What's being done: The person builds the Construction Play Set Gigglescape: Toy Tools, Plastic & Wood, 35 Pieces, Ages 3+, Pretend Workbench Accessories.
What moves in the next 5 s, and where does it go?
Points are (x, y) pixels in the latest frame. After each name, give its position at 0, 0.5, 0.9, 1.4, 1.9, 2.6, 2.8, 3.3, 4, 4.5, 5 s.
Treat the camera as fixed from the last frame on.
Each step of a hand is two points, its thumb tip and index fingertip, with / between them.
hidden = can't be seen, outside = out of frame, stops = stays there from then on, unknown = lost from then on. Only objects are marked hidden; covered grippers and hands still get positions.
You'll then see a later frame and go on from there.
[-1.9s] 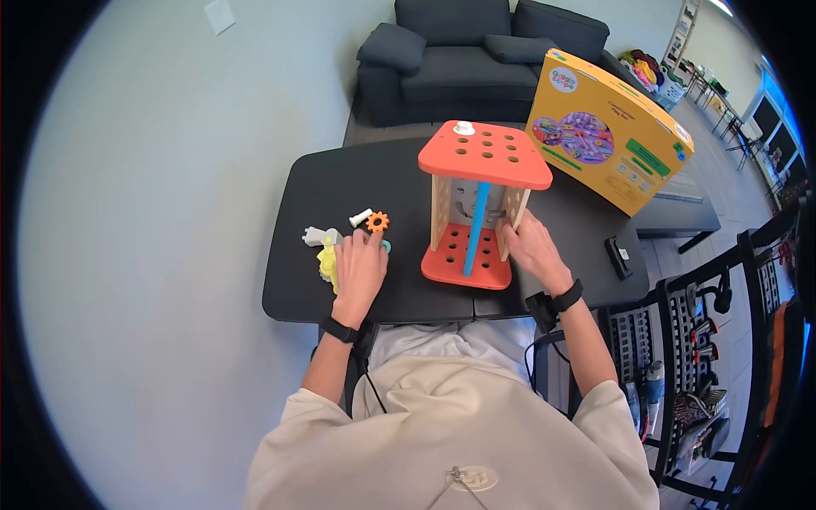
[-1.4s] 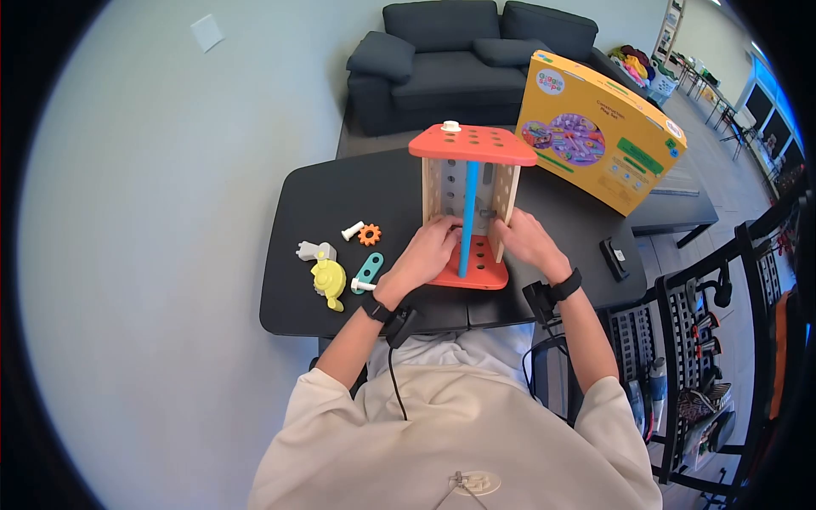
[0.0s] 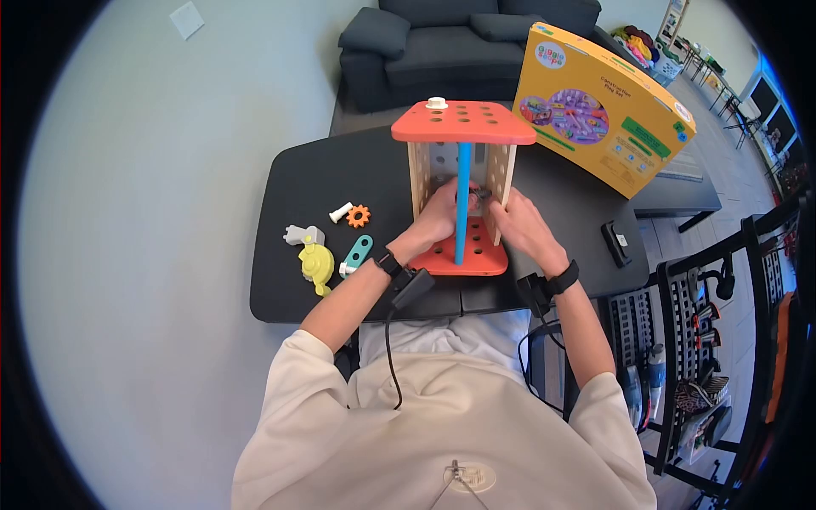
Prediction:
gray toy bolt: (483, 194) (484, 189) (488, 190) (492, 192) (508, 194) stops
gray toy nut: (473, 193) (474, 189) (479, 186) (483, 190) (487, 190) stops
right hand: (494, 197)/(497, 192) (491, 189)/(495, 192) (488, 194)/(499, 175) (488, 203)/(505, 176) (515, 198)/(509, 184) (515, 198)/(511, 186) (517, 196)/(511, 192) (523, 189)/(512, 191) (521, 190)/(512, 191) (519, 186)/(511, 194) (514, 190)/(509, 202)

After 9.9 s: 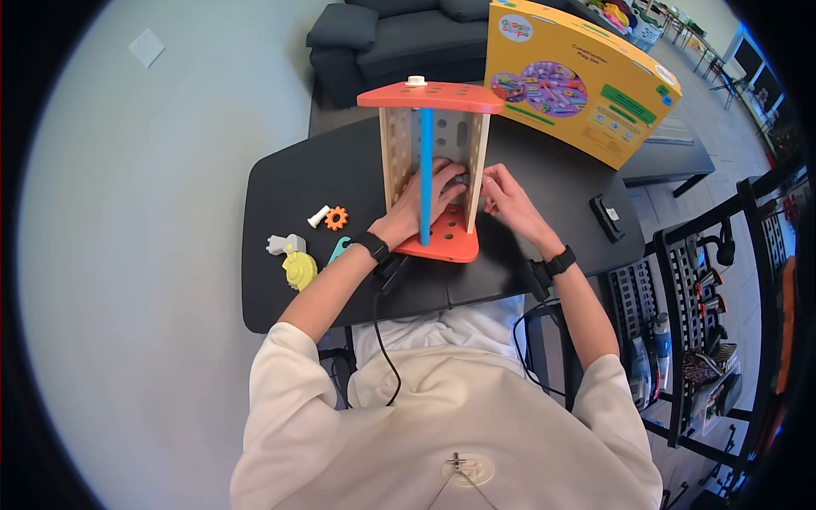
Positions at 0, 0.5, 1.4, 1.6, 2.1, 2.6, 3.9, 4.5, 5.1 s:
wooden toy toolbox with red ends: (432, 167) (431, 168) (430, 171) (431, 171) (428, 171) (430, 170) (444, 184) (436, 200) (437, 202)
left hand: (462, 185)/(463, 166) (461, 188)/(463, 170) (461, 189)/(463, 170) (460, 191)/(462, 171) (459, 190)/(461, 169) (457, 191)/(459, 172) (358, 195)/(389, 193) (351, 237)/(348, 213) (311, 230)/(314, 213)
right hand: (490, 166)/(482, 185) (484, 171)/(480, 186) (480, 166)/(481, 198) (482, 167)/(483, 197) (478, 171)/(477, 195) (477, 168)/(479, 146) (456, 229)/(442, 177) (447, 245)/(431, 211) (443, 250)/(429, 211)

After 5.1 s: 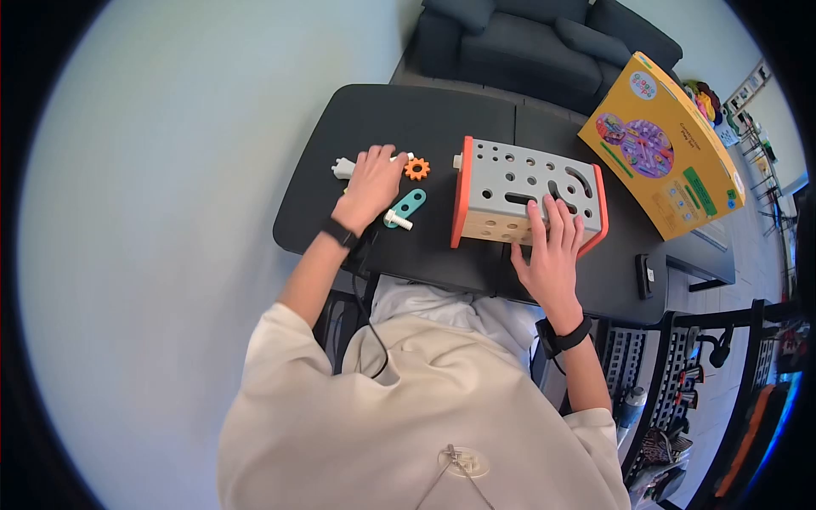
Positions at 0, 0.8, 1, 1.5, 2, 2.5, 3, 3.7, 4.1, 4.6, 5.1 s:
orange toy gear: (417, 168) (417, 168) (424, 170) (425, 174) (426, 179) (471, 216) (515, 256) (511, 246) (513, 242) (511, 226) (504, 211)
white toy bolt: (404, 157) (410, 158) (412, 158) (416, 159) (422, 178) (466, 208) (511, 242) (514, 239) (515, 237) (515, 233) (503, 221)
left hand: (393, 169)/(403, 154) (408, 157)/(415, 151) (416, 165)/(423, 156) (421, 174)/(422, 162) (430, 186)/(428, 142) (486, 276)/(514, 253) (491, 276)/(510, 244) (510, 252)/(505, 197) (512, 249)/(507, 196) (514, 235)/(506, 196) (486, 189)/(487, 159)

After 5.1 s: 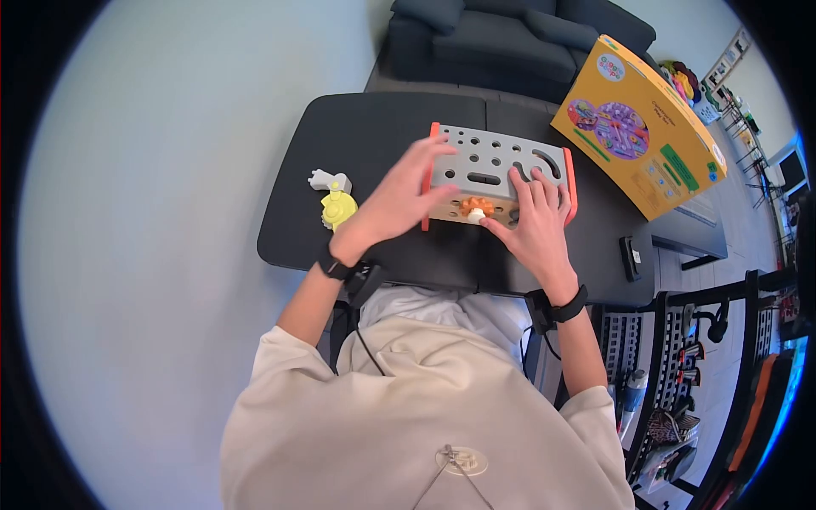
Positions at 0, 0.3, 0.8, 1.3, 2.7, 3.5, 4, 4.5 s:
white toy bolt: (379, 226) (379, 227) (379, 217) (532, 177) hidden (555, 178) stops
left hand: (454, 186)/(452, 156) (367, 223)/(371, 204) (373, 218)/(373, 202) (540, 191)/(522, 169) (559, 191)/(571, 148) (550, 189)/(565, 132) (546, 184)/(568, 137) (553, 189)/(575, 137)
right hand: (485, 217)/(514, 167) (489, 211)/(508, 170) (510, 208)/(513, 185) (581, 184)/(575, 177) (561, 173)/(565, 172) (552, 173)/(558, 162) (565, 178)/(562, 159) (561, 173)/(564, 162)

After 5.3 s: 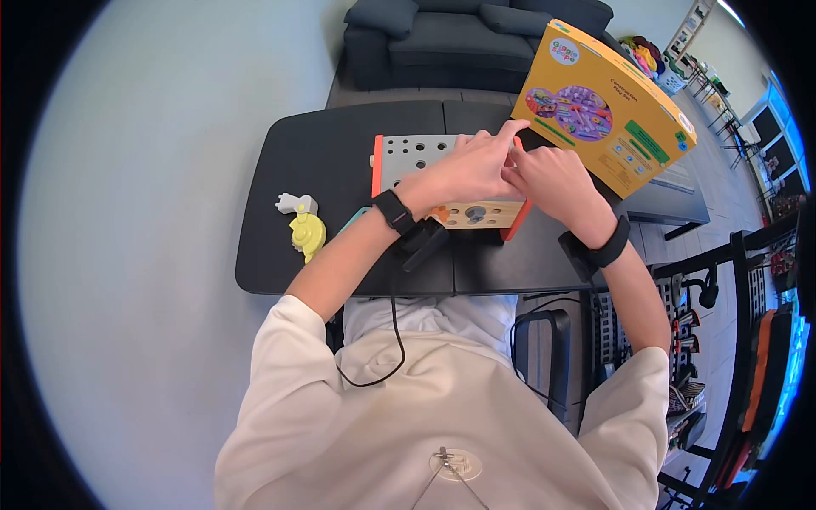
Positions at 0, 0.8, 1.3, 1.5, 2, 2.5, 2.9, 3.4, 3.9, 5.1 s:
teal three-hole strip: (357, 217) (357, 217) (357, 217) (357, 217) (357, 217) (357, 217) (357, 217) (357, 217) (357, 217) (336, 197)
left hand: (511, 188)/(523, 120) (506, 190)/(522, 130) (501, 187)/(528, 126) (516, 189)/(530, 121) (499, 185)/(520, 127) (499, 190)/(512, 128) (499, 186)/(511, 128) (510, 192)/(511, 132) (466, 207)/(463, 149) (330, 206)/(309, 183)
right hand: (510, 168)/(517, 155) (516, 170)/(527, 167) (513, 172)/(522, 163) (509, 167)/(518, 161) (510, 170)/(520, 170) (514, 175)/(516, 171) (509, 169)/(519, 176) (515, 176)/(522, 170) (504, 180)/(517, 173) (505, 186)/(516, 175)

